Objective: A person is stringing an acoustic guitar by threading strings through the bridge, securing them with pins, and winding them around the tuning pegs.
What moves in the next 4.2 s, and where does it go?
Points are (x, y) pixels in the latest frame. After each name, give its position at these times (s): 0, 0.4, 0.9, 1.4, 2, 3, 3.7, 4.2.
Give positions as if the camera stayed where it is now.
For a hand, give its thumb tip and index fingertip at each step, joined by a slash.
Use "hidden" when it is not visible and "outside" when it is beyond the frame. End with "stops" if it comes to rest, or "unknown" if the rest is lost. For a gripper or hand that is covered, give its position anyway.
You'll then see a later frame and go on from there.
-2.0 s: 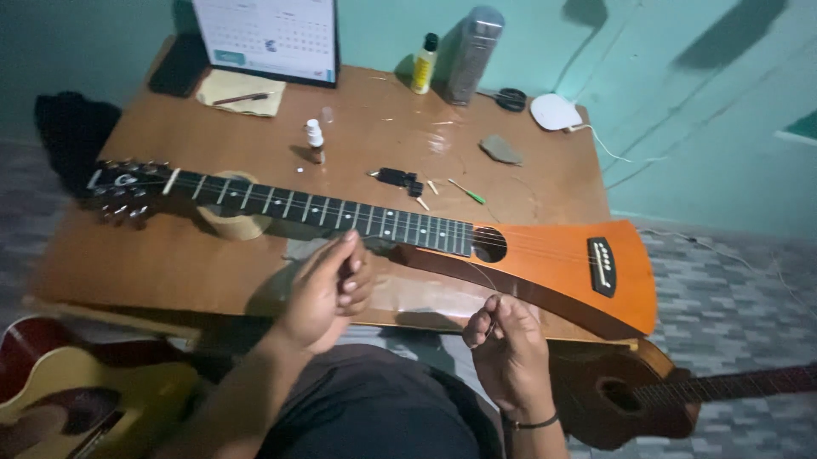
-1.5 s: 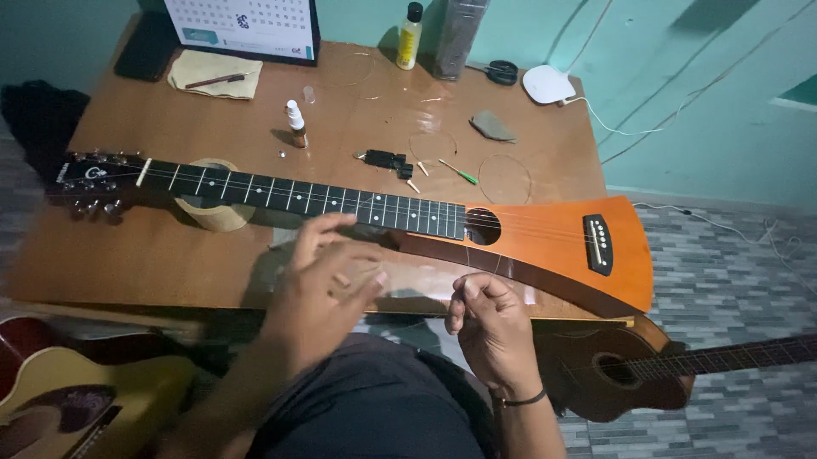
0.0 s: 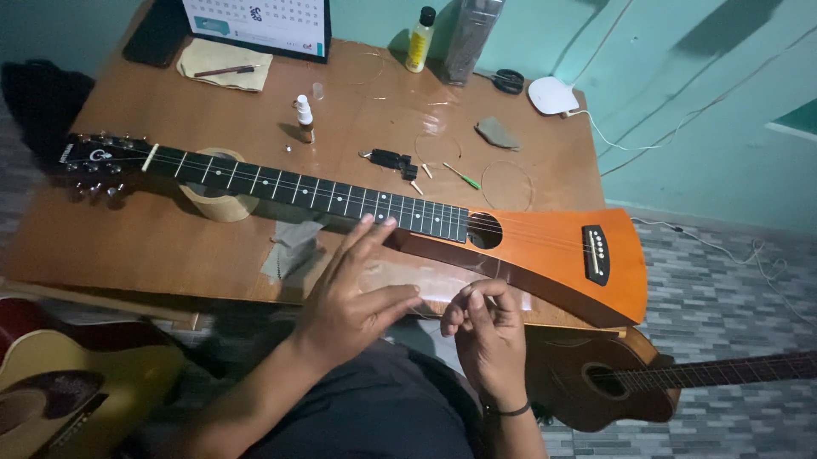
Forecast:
thin coiled metal guitar string: (449, 291) (439, 288) (434, 297) (438, 294) (427, 301) (430, 285) (424, 283) (433, 297)
left hand: (418, 300)/(414, 292) (399, 281)/(389, 271) (412, 288)/(417, 305) (383, 272)/(390, 284) (393, 280)/(414, 279) (412, 302)/(389, 256) (355, 252)/(352, 247) (399, 287)/(403, 292)
right hand: (473, 297)/(464, 300) (481, 289)/(473, 290) (477, 293)/(466, 293) (500, 282)/(493, 285) (493, 283)/(484, 285) (460, 285)/(455, 294) (495, 283)/(487, 286) (475, 286)/(467, 288)

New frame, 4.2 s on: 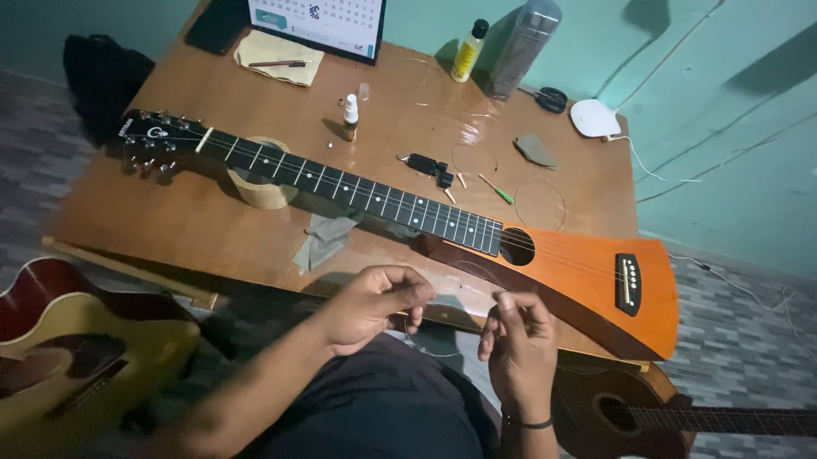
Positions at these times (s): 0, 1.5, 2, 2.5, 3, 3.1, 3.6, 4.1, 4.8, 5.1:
thin coiled metal guitar string: (460, 306) (440, 304) (438, 298) (443, 308) (448, 310) (448, 310) (447, 305) (445, 308) stops
left hand: (427, 293)/(430, 297) (412, 268)/(408, 258) (387, 246)/(384, 231) (414, 283)/(431, 276) (427, 302)/(441, 301) (429, 294)/(438, 288) (422, 287)/(419, 276) (427, 288)/(419, 277) (417, 296)/(452, 278) (412, 297)/(446, 310)
right hand: (503, 300)/(495, 301) (473, 315)/(470, 323) (479, 310)/(473, 317) (491, 305)/(481, 307) (489, 300)/(480, 303) (489, 300)/(479, 302) (486, 303)/(474, 308) (475, 302)/(469, 311) stops

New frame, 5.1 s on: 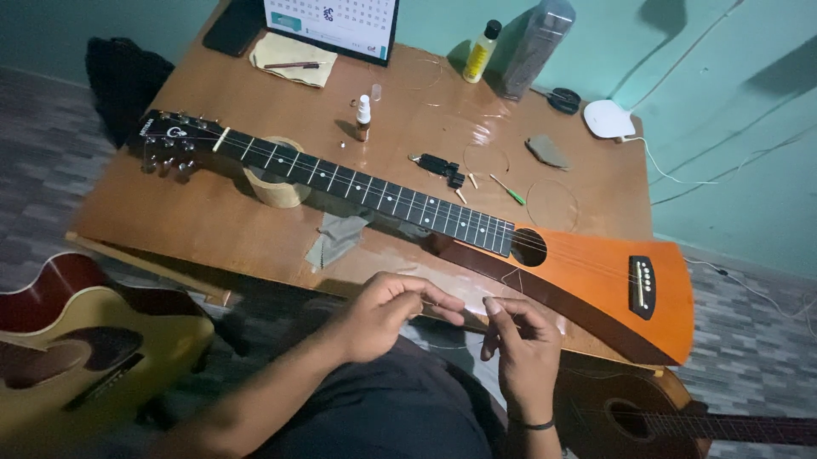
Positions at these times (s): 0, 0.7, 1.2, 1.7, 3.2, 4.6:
thin coiled metal guitar string: (457, 311) (462, 311) (464, 309) (462, 308) (463, 303) (450, 293)
left hand: (424, 296)/(458, 309) (417, 296)/(456, 306) (418, 298)/(430, 314) (412, 263)/(421, 287) (431, 275)/(434, 296) (409, 257)/(413, 275)
right hand: (489, 302)/(483, 308) (497, 299)/(489, 310) (511, 303)/(503, 307) (525, 314)/(512, 297) (506, 301)/(497, 329) (513, 312)/(497, 299)

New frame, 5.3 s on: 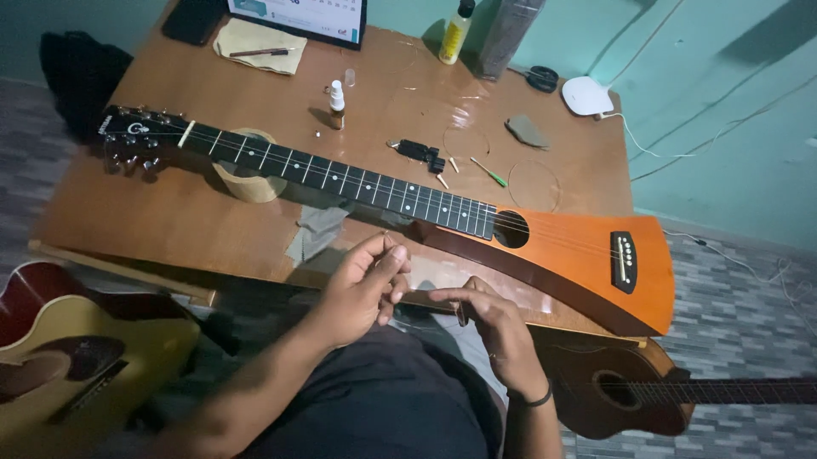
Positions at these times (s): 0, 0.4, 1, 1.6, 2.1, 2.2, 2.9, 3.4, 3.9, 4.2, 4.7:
thin coiled metal guitar string: (428, 291) (428, 289) (442, 292) (430, 293) (457, 286) (457, 287) (427, 293) (431, 293) (446, 286) (450, 287) (449, 278)
left hand: (402, 251)/(402, 270) (396, 244)/(400, 264) (414, 275)/(416, 296) (407, 248)/(407, 269) (415, 260)/(416, 281) (424, 272)/(423, 292) (417, 255)/(415, 274) (408, 251)/(406, 273) (409, 262)/(411, 279) (412, 271)/(412, 290) (361, 215)/(371, 233)
right hand: (481, 296)/(432, 297) (494, 300)/(446, 279) (488, 276)/(475, 286) (460, 307)/(463, 307) (546, 275)/(522, 249) (525, 272)/(504, 242) (445, 310)/(427, 282) (458, 303)/(443, 295) (519, 287)/(493, 258) (514, 275)/(487, 272) (535, 267)/(519, 275)

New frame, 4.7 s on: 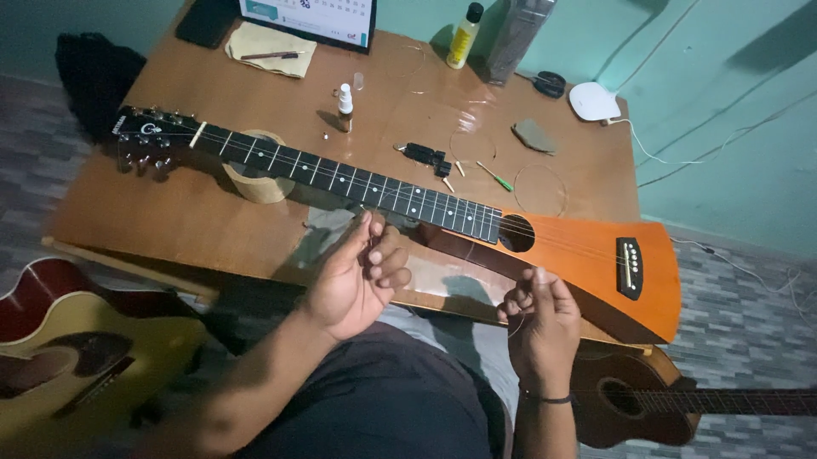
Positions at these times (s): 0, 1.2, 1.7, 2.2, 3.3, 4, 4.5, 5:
left hand: (367, 219)/(376, 237) (409, 249)/(411, 268) (403, 247)/(401, 264) (402, 248)/(402, 263) (409, 255)/(407, 272) (400, 244)/(402, 261) (406, 244)/(410, 261) (408, 247)/(419, 265)
right hand: (539, 274)/(523, 281) (479, 282)/(465, 275) (465, 317)/(476, 317) (558, 286)/(535, 251) (504, 287)/(470, 265) (516, 277)/(500, 252) (496, 293)/(449, 272) (448, 298)/(441, 273)

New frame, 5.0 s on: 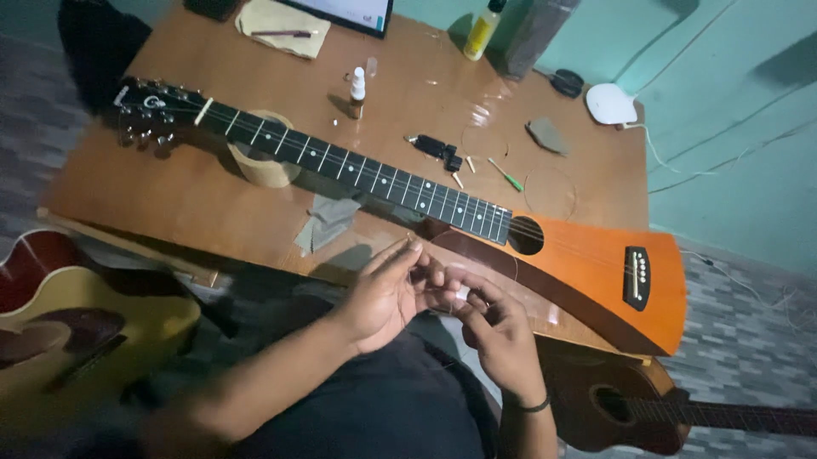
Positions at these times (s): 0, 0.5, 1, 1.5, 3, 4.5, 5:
thin coiled metal guitar string: (470, 275) (457, 274) (455, 276) (451, 268) (445, 280) (440, 290) (452, 303)
left hand: (417, 246)/(427, 266) (415, 246)/(424, 264) (406, 242)/(415, 261) (408, 242)/(417, 262) (402, 244)/(402, 263) (417, 252)/(417, 270) (433, 263)/(420, 284)
right hand: (454, 301)/(447, 275) (520, 286)/(506, 245) (608, 299)/(575, 255) (536, 279)/(517, 256) (602, 322)/(571, 284) (565, 312)/(542, 277) (511, 288)/(504, 253)

